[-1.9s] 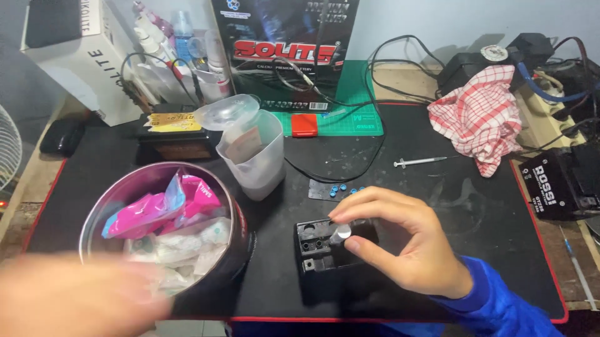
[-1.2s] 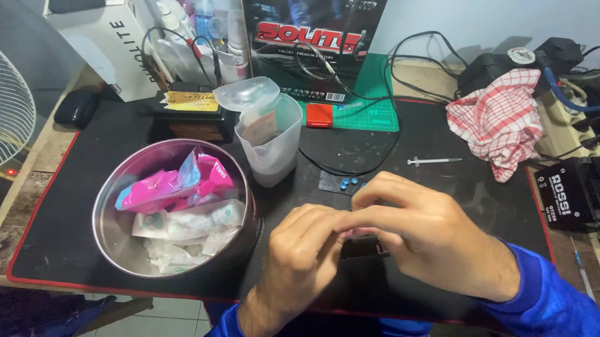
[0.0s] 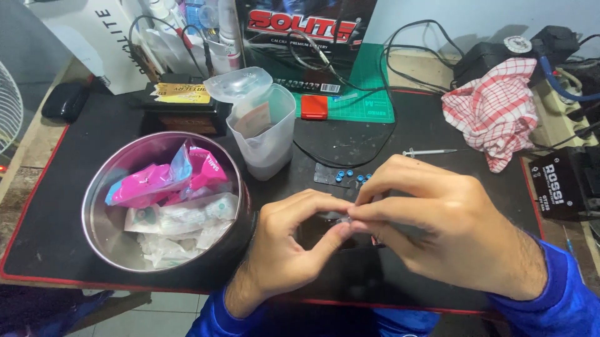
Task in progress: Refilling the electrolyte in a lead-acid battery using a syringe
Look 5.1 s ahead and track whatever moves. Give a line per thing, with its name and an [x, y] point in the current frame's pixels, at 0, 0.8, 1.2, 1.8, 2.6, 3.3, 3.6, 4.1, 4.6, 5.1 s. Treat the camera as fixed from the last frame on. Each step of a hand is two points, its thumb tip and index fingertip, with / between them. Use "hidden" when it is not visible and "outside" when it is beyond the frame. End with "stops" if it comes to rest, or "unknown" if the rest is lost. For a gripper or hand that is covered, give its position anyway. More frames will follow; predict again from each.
clear plastic syringe with white round-topped plunger: [345, 220] [346, 214] [354, 212] [349, 214] [352, 209] [356, 211] stops
left hand: [354, 226]/[353, 213] [344, 218]/[347, 213] stops
right hand: [354, 225]/[355, 218] [350, 233]/[377, 233] [366, 207]/[408, 224] [357, 205]/[365, 213] [355, 216]/[343, 187] [357, 210]/[356, 204] [359, 208]/[362, 205] [371, 202]/[360, 215] [358, 215]/[347, 186] [362, 206]/[349, 203]

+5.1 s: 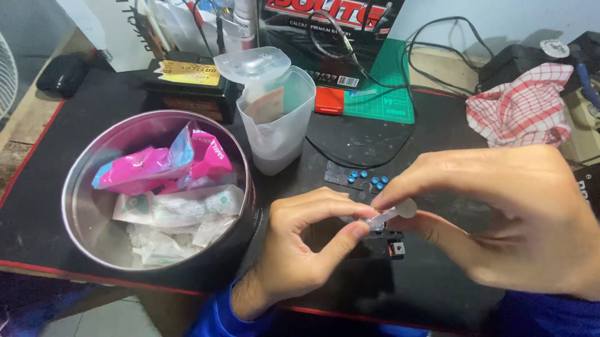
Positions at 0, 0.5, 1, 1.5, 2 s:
left hand: [366, 224]/[374, 216] [371, 226]/[376, 216] [366, 224]/[370, 216] [366, 226]/[367, 220] [333, 265]/[324, 228]
right hand: [393, 214]/[378, 210] [413, 211]/[403, 209] [395, 204]/[392, 207] [383, 227]/[366, 226] [385, 218]/[374, 227]

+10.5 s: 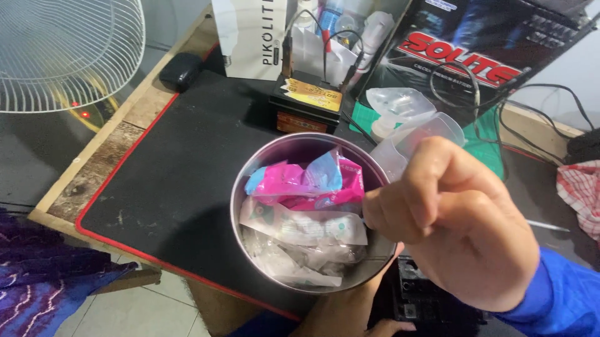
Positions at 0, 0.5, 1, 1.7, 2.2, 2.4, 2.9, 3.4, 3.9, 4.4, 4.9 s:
clear plastic syringe with white round-topped plunger: hidden outside outside [521, 304] [503, 309] [501, 303] [510, 309] [509, 299] [509, 305] [505, 305] [510, 314]
right hand: [429, 204]/[433, 213] outside outside/[587, 303] [540, 319]/[498, 306] [544, 332]/[471, 288] [523, 316]/[493, 282] [520, 327]/[510, 288] [524, 306]/[506, 282] [522, 303]/[507, 286] [514, 303]/[504, 287] [529, 308]/[516, 304]

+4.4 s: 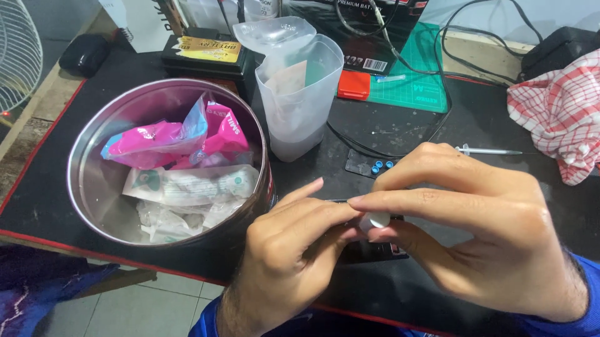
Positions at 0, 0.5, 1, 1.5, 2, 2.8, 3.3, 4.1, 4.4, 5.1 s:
clear plastic syringe with white round-topped plunger: [373, 222] [372, 230] [374, 231] [373, 228] [365, 226] [367, 215] [353, 219] [374, 209] [356, 220] [372, 212]
right hand: [372, 216]/[356, 200] [379, 217]/[354, 213] [380, 216]/[357, 214] [380, 212]/[358, 212] [362, 223]/[350, 209] [414, 185]/[366, 229] [376, 202]/[365, 224] [389, 195]/[370, 218] [414, 195]/[374, 223] [381, 203]/[374, 213]

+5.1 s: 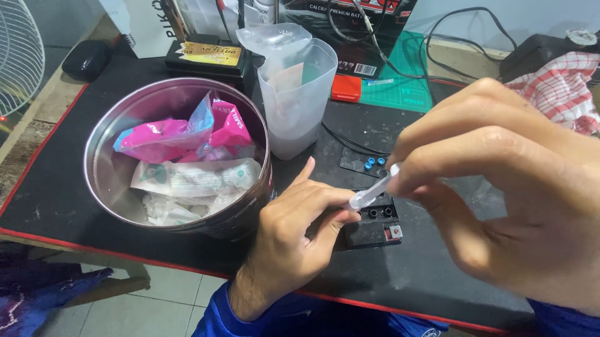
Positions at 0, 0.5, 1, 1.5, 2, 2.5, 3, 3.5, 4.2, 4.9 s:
left hand: [354, 211]/[354, 205] [332, 216]/[354, 202] [328, 218]/[352, 206] [351, 221]/[353, 204] [356, 198]/[371, 194] [352, 205]/[370, 194] stops
right hand: [378, 178]/[372, 188] [367, 194]/[362, 180] [391, 172]/[394, 190] [399, 167]/[394, 191] [377, 184]/[369, 164] [388, 175]/[379, 180] [389, 178]/[378, 184] [389, 179]/[378, 184] [387, 181]/[378, 184] [386, 184]/[378, 182]

